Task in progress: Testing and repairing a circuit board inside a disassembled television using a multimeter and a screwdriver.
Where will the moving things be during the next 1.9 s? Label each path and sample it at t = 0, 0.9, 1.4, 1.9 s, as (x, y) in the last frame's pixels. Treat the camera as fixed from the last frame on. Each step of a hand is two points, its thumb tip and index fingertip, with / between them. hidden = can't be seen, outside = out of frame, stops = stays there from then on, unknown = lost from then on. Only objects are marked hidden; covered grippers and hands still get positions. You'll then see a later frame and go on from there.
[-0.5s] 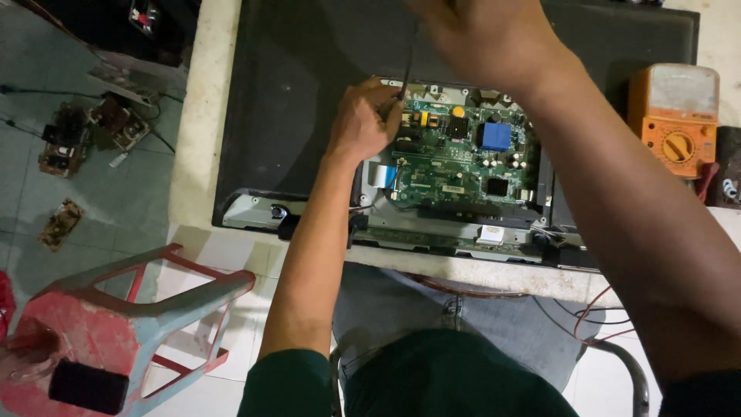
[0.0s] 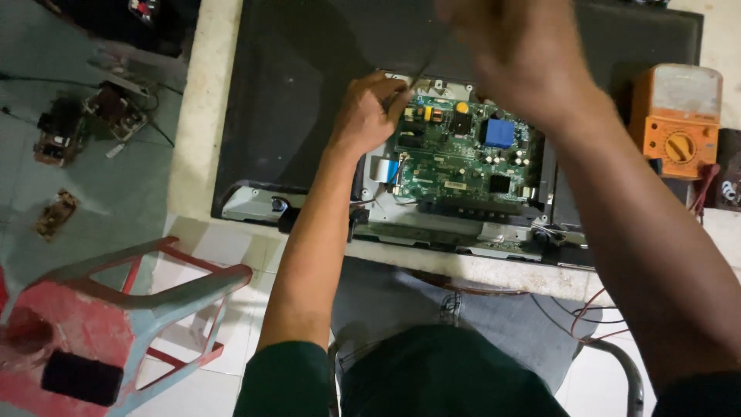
long metal screwdriver: (443, 38) (495, 123) (488, 123) (477, 122)
left hand: (410, 91)/(404, 98) (404, 194)/(419, 178) (405, 191)/(415, 180) (404, 191)/(412, 184)
right hand: outside/(465, 12) (462, 152)/(475, 133) (455, 154)/(470, 134) (448, 153)/(460, 136)

